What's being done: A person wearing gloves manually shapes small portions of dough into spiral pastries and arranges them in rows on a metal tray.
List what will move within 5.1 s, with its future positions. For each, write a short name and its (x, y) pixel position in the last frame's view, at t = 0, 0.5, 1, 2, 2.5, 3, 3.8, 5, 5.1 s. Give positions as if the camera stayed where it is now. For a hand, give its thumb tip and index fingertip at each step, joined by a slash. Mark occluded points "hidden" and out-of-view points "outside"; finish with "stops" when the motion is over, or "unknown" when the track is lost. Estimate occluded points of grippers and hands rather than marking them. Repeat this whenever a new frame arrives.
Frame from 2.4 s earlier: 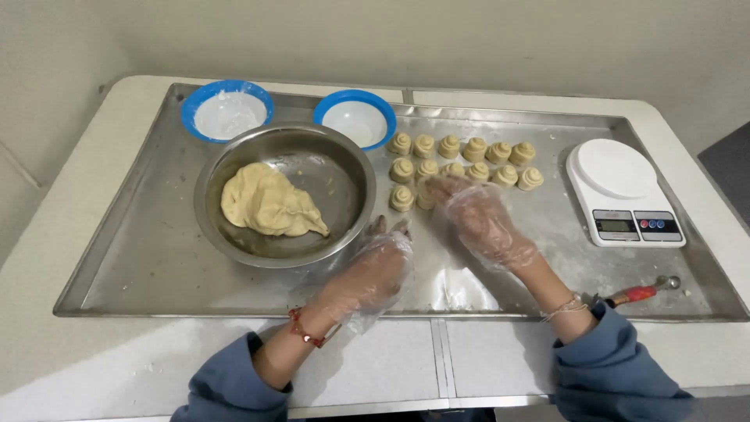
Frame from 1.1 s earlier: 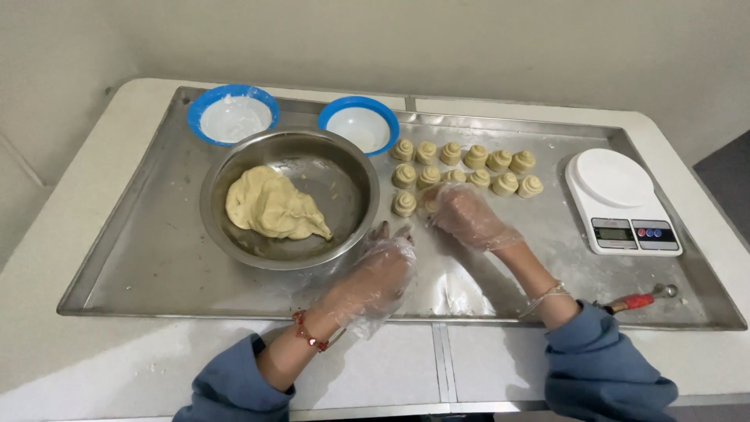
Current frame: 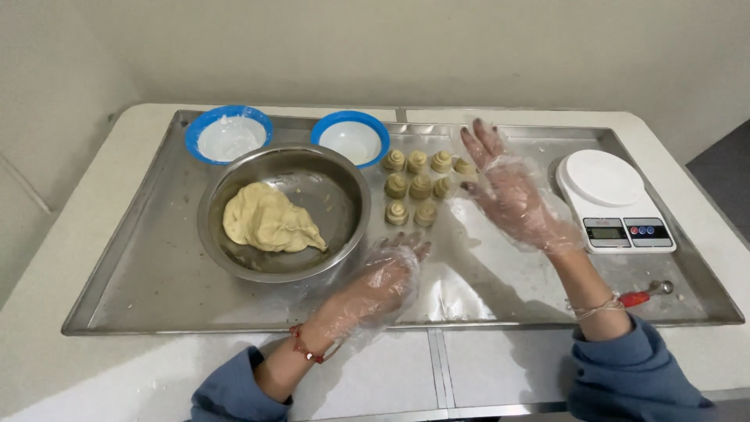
small dough portion: hidden hidden hidden hidden hidden (305, 179) (339, 153) (296, 189) (288, 181)
left hand: (407, 263)/(400, 243) (344, 215)/(343, 166) (250, 216)/(253, 191) (261, 220)/(269, 195) (260, 216)/(268, 199) (267, 213)/(271, 208) (266, 213)/(270, 202) (263, 169)/(299, 167) (254, 167)/(283, 157)
right hand: (463, 188)/(466, 129) (400, 187)/(396, 111) (322, 215)/(302, 190) (298, 226)/(299, 231) (296, 223)/(294, 221) (297, 174)/(300, 177) (339, 149)/(336, 146) (304, 178)/(281, 163) (303, 172)/(280, 154)

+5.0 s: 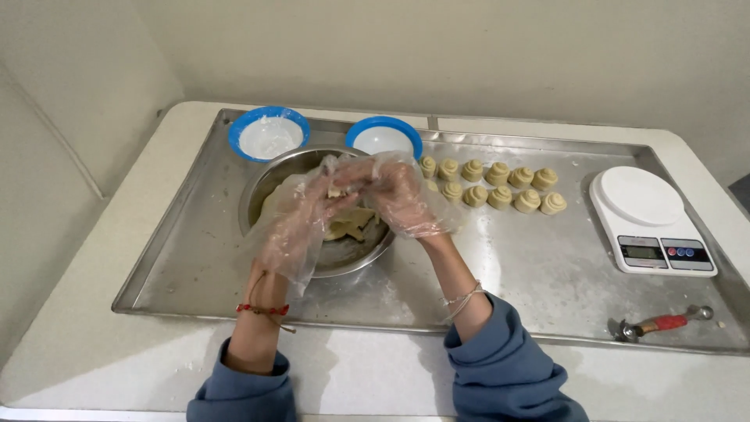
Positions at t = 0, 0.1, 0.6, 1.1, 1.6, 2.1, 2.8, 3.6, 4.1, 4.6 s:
small dough portion: (336, 190) (325, 182) (314, 184) (302, 186) (310, 186) (317, 185) (301, 181) (308, 198) (313, 203) (323, 205)
left hand: (305, 170)/(338, 169) (295, 167)/(322, 159) (246, 155)/(258, 148) (290, 171)/(300, 164) (349, 215)/(342, 201) (271, 154)/(317, 158) (301, 173)/(304, 162) (312, 197)/(306, 189) (296, 181)/(314, 186) (316, 180)/(329, 186)
right hand: (348, 180)/(329, 164) (349, 174)/(330, 156) (370, 209)/(359, 200) (340, 189)/(343, 188) (370, 159)/(369, 163) (354, 152)/(362, 135) (339, 218)/(348, 217) (343, 179)/(338, 175) (366, 142)/(365, 128) (374, 145)/(372, 133)

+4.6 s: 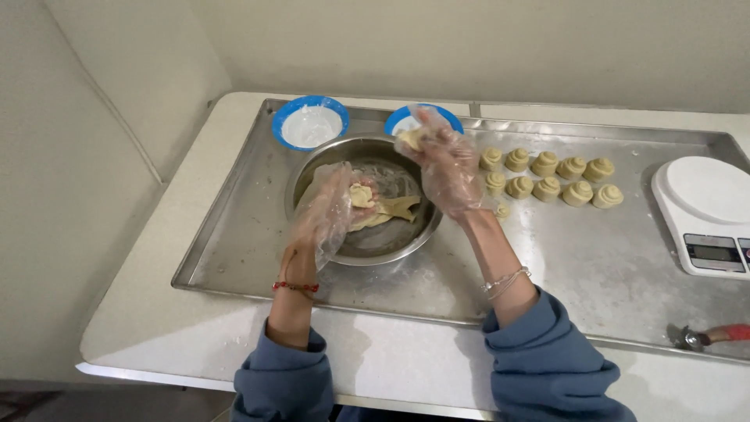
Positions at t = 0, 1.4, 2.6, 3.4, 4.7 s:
small dough portion: (361, 196) (350, 185) hidden hidden hidden
left hand: (355, 171)/(368, 177) (349, 169)/(346, 172) (313, 212)/(328, 166) (355, 188)/(364, 183) (325, 150)/(336, 169)
right hand: (415, 135)/(413, 123) (405, 197)/(406, 194) (425, 132)/(422, 132) (382, 164)/(378, 158) (382, 194)/(398, 195)

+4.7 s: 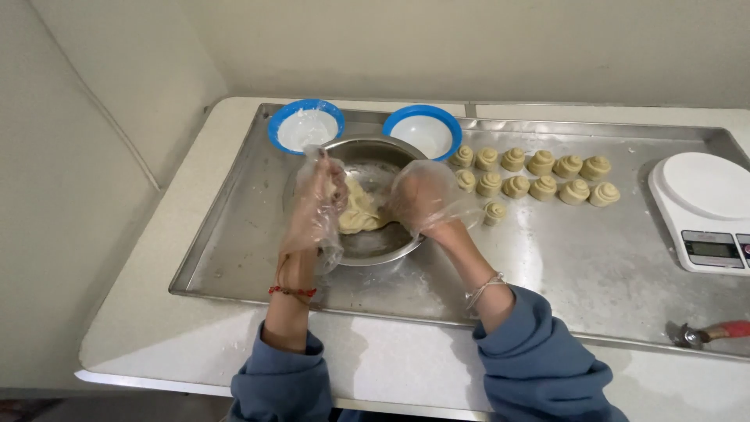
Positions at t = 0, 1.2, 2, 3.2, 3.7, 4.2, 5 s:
small dough portion: hidden (350, 198) (346, 191) (358, 179) (476, 205) (461, 217) (447, 212)
left hand: (322, 151)/(333, 169) (345, 159)/(356, 175) (304, 156)/(354, 146) (287, 164)/(345, 141) (447, 258)/(413, 135) (407, 202)/(437, 186) (451, 176)/(471, 175)
right hand: (380, 195)/(397, 195) (380, 161)/(379, 157) (365, 187)/(358, 171) (410, 153)/(387, 146) (493, 158)/(481, 188) (480, 217)/(452, 205) (591, 184)/(506, 176)

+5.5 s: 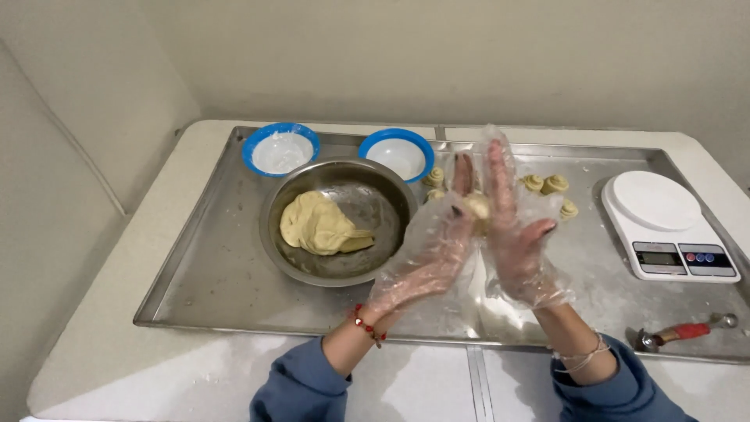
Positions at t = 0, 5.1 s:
left hand: (449, 226)/(460, 203) (421, 183)/(451, 144)
right hand: (547, 228)/(498, 147) (491, 222)/(497, 177)

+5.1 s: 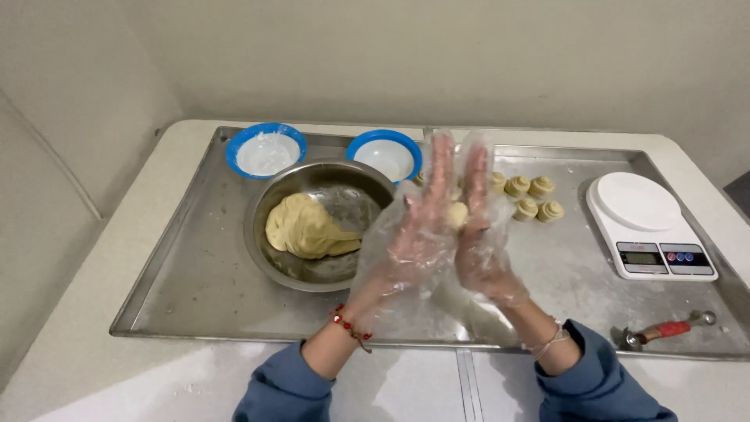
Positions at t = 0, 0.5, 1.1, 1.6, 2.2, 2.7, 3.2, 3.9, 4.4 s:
small dough portion: (457, 215) (450, 239) (448, 235) (490, 243) (403, 252) (484, 242) (425, 208) (465, 248) (460, 275)
left hand: (409, 185)/(439, 146) (400, 198)/(447, 161) (388, 176)/(429, 116) (457, 203)/(479, 162) (346, 169)/(372, 128) (436, 221)/(479, 197) (380, 188)/(410, 171) (435, 245)/(447, 218) (453, 283)/(466, 259)
right hand: (479, 224)/(485, 180) (527, 287)/(496, 181) (488, 260)/(488, 176) (580, 234)/(528, 135) (443, 337)/(401, 221) (522, 175)/(506, 143) (463, 186)/(447, 176) (436, 269)/(441, 219) (451, 284)/(450, 261)

